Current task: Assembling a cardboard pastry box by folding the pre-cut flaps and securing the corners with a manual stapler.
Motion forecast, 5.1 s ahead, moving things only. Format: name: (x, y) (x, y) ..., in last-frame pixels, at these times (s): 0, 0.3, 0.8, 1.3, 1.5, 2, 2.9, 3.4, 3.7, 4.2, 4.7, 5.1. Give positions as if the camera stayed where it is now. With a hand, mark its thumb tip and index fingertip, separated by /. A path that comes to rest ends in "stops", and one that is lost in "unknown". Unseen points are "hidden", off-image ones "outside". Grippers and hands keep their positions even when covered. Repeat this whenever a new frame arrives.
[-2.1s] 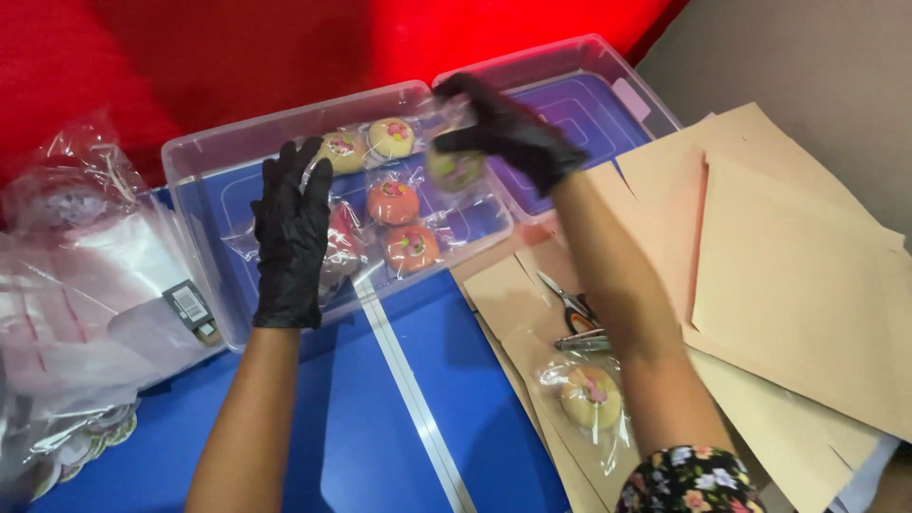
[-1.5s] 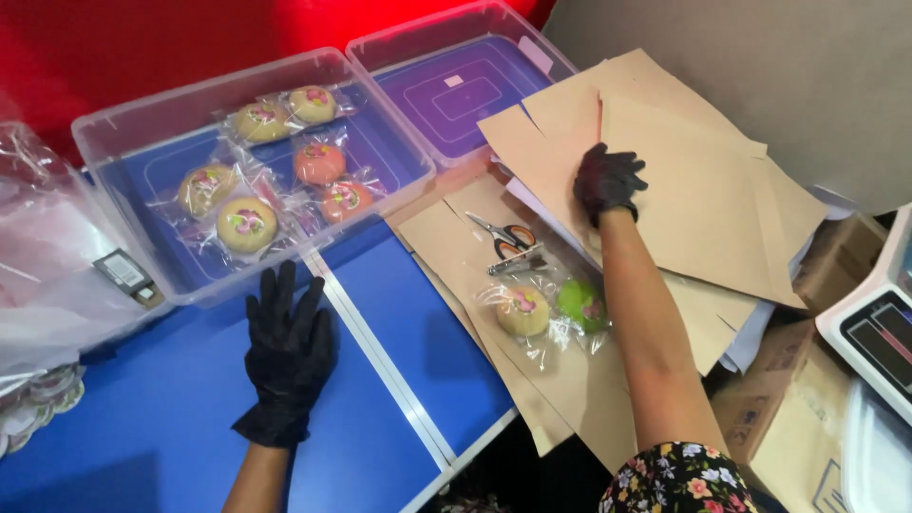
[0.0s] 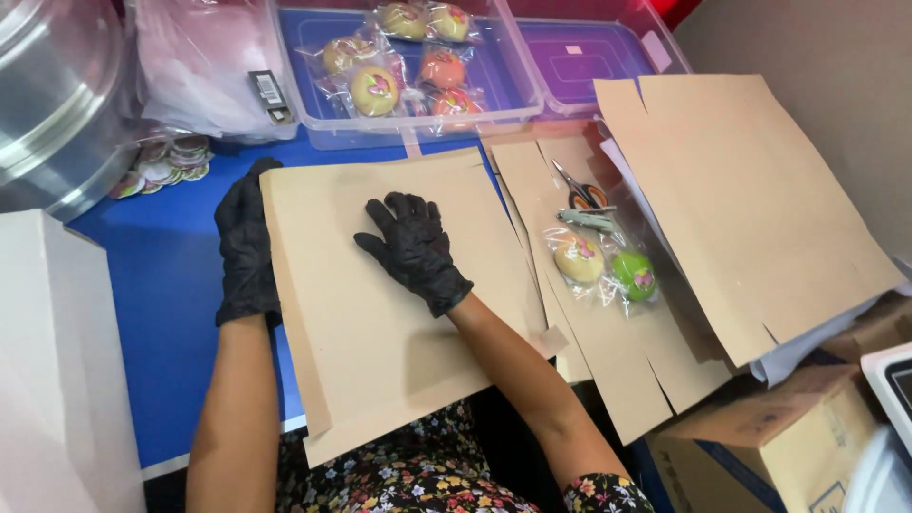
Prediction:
pre-cut cardboard box sheet: (406, 292) (399, 273) (386, 278) (390, 277) (394, 274) (385, 271) (381, 292) (372, 291) (381, 290) (403, 280) (410, 284) (401, 283)
left hand: (270, 194)/(261, 170) (259, 183)/(249, 163) (254, 207)/(244, 179) (250, 206)/(232, 177) (238, 197)/(213, 182) (238, 174)/(214, 172) (261, 195)/(239, 190) (252, 181)/(234, 179) (242, 188)/(236, 175) (272, 197)/(288, 185) (282, 206)/(284, 183) (278, 208)/(281, 161)
right hand: (363, 242)/(368, 206) (347, 218)/(347, 186) (452, 179)/(471, 151) (441, 168)/(443, 158) (436, 169)/(438, 159) (443, 161)/(463, 142) (455, 174)/(465, 163) (452, 171)/(463, 160) (451, 171)/(461, 159) (450, 181)/(458, 163) (444, 181)/(453, 159) (444, 182)/(451, 167)

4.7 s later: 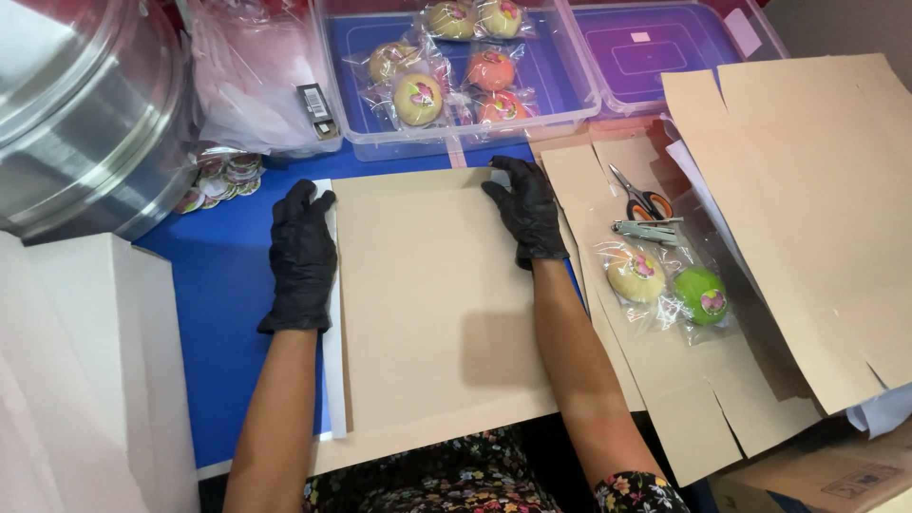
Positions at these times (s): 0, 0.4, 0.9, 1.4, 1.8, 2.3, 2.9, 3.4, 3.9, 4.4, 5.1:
pre-cut cardboard box sheet: (439, 306) (437, 308) (442, 288) (460, 283) (464, 285) (456, 300) (436, 310) (440, 312) (422, 309) (412, 317) (426, 331)
left hand: (324, 213)/(325, 191) (321, 215)/(323, 169) (327, 199)/(322, 177) (341, 240)/(348, 204) (366, 238)/(347, 203) (346, 242)/(334, 222) (314, 244)/(311, 229) (323, 237)/(320, 235) (298, 210)/(280, 181) (318, 197)/(305, 175) (306, 209)/(303, 214)
right hand: (486, 185)/(496, 162) (487, 186)/(494, 171) (343, 326)/(327, 312) (379, 322)/(356, 309) (396, 317)/(381, 291) (395, 326)/(384, 321) (493, 186)/(486, 160) (444, 192)/(444, 176) (448, 194)/(443, 182) (475, 210)/(466, 184) (490, 216)/(491, 203)

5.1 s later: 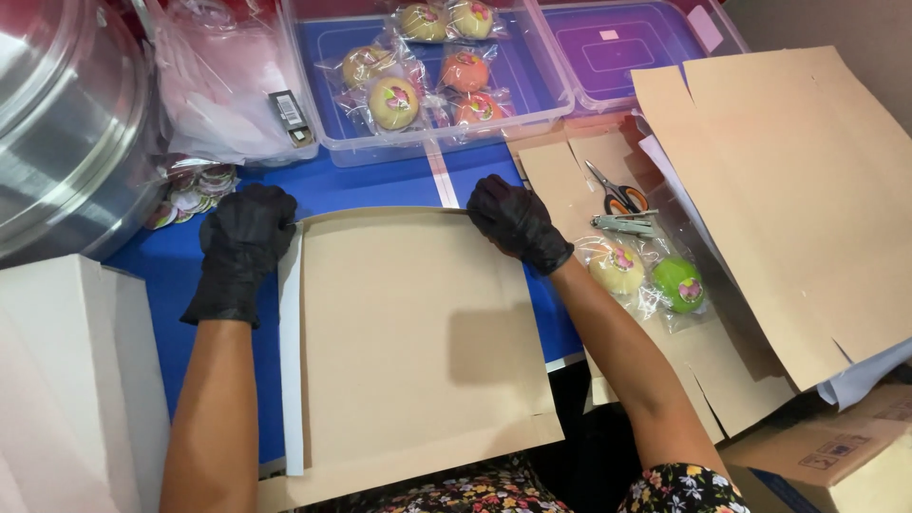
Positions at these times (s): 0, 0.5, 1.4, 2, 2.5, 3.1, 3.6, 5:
pre-cut cardboard box sheet: (413, 339) (418, 351) (424, 375) (419, 376) (419, 374) (406, 327) (406, 323) (401, 330)
left hand: (283, 222)/(280, 227) (303, 233)/(301, 255) (366, 293)/(358, 252) (385, 296)/(374, 248) (395, 291)/(375, 245) (386, 260)/(361, 210) (352, 245)/(348, 215) (404, 246)/(408, 210)
right hand: (471, 221)/(472, 208) (472, 237)/(479, 228) (467, 279)/(441, 254) (418, 303)/(397, 263) (404, 304)/(407, 248) (400, 263)/(407, 206) (400, 253)/(403, 198) (411, 244)/(419, 194)

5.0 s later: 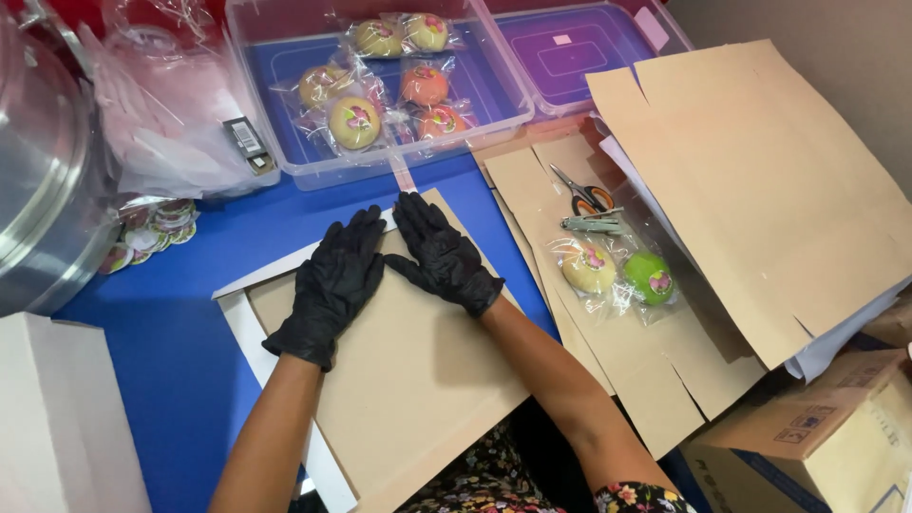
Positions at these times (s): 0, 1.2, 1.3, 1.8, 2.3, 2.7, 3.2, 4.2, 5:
left hand: (380, 264)/(381, 227) (407, 241)/(396, 198) (405, 236)/(397, 198) (310, 210)/(305, 192) (318, 226)/(303, 216) (283, 247)/(261, 229) (305, 236)/(315, 213) (402, 296)/(390, 241) (443, 277)/(433, 238)
right hand: (387, 261)/(392, 210) (402, 225)/(403, 201) (406, 215)/(403, 197) (355, 215)/(350, 202) (349, 258)/(349, 246) (410, 278)/(408, 257) (412, 279)/(399, 250) (449, 208)/(421, 185) (459, 226)/(460, 220)

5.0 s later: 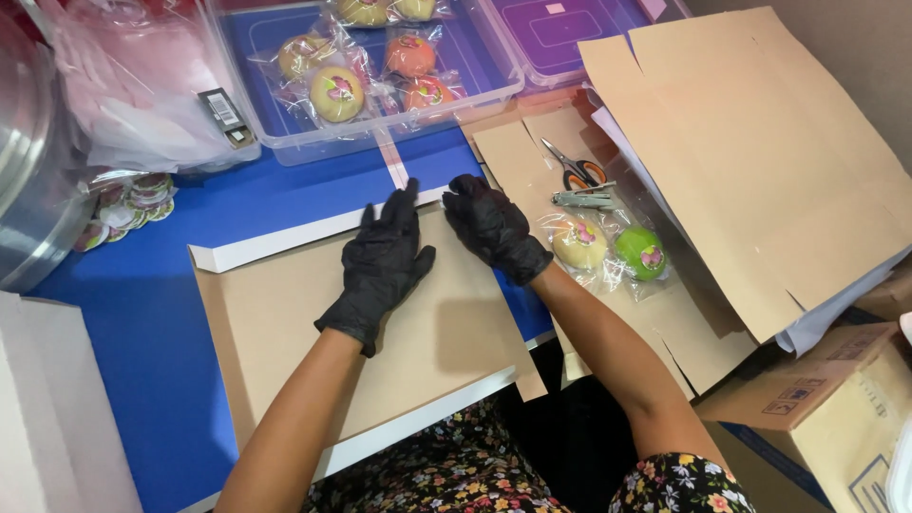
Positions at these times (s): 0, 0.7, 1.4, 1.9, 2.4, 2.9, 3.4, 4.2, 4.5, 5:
pre-cut cardboard box sheet: (359, 325) (361, 330) (359, 329) (375, 335) (374, 329) (377, 325) (376, 330) (373, 332) stops
left hand: (431, 255)/(420, 216) (438, 250)/(424, 216) (426, 234)/(423, 189) (370, 215)/(369, 183) (286, 229)/(276, 217) (276, 231)/(281, 212) (275, 237)/(281, 205) (275, 235)/(281, 206) (275, 239)/(278, 220) (258, 252)/(263, 230)
right hand: (446, 202)/(447, 197) (418, 211)/(421, 186) (445, 261)/(442, 223) (427, 216)/(413, 195) (376, 214)/(369, 202) (494, 224)/(474, 203) (483, 203)/(474, 193) (474, 218)/(470, 200) (472, 233)/(473, 226) (422, 207)/(431, 200)

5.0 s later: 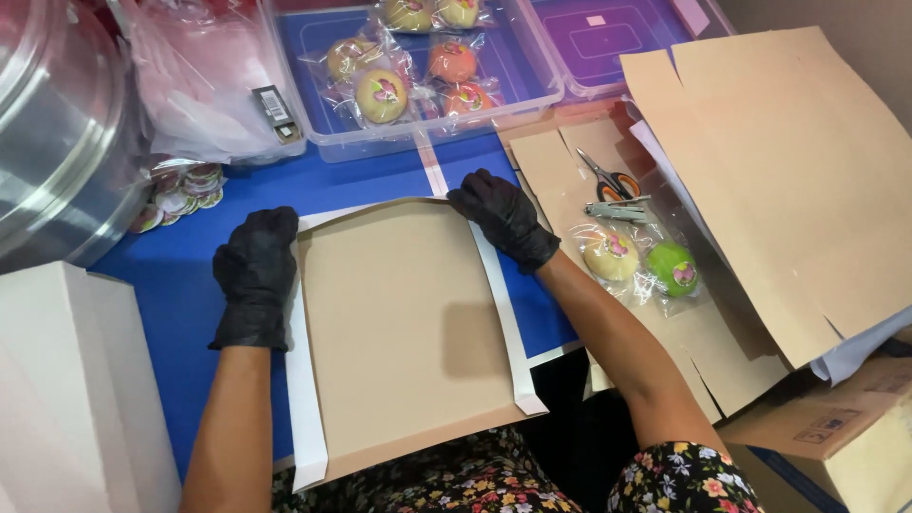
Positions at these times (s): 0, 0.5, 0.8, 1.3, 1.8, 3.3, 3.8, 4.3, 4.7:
pre-cut cardboard box sheet: (399, 331) (407, 345) (398, 356) (384, 365) (389, 366) (405, 321) (403, 325) (402, 335) (393, 339)
left hand: (289, 240)/(295, 218) (336, 254)/(350, 214) (358, 263)/(379, 228) (381, 281)/(389, 235) (395, 280)/(398, 235) (370, 247)/(375, 212) (320, 239)/(320, 215) (290, 235)/(296, 226) (283, 239)/(287, 228)
right hand: (451, 205)/(459, 198) (447, 199)/(444, 198) (439, 229)/(435, 211) (452, 230)/(432, 203) (427, 262)/(401, 240) (431, 227)/(416, 196) (464, 188)/(432, 179) (413, 237)/(389, 215) (372, 254)/(342, 229)

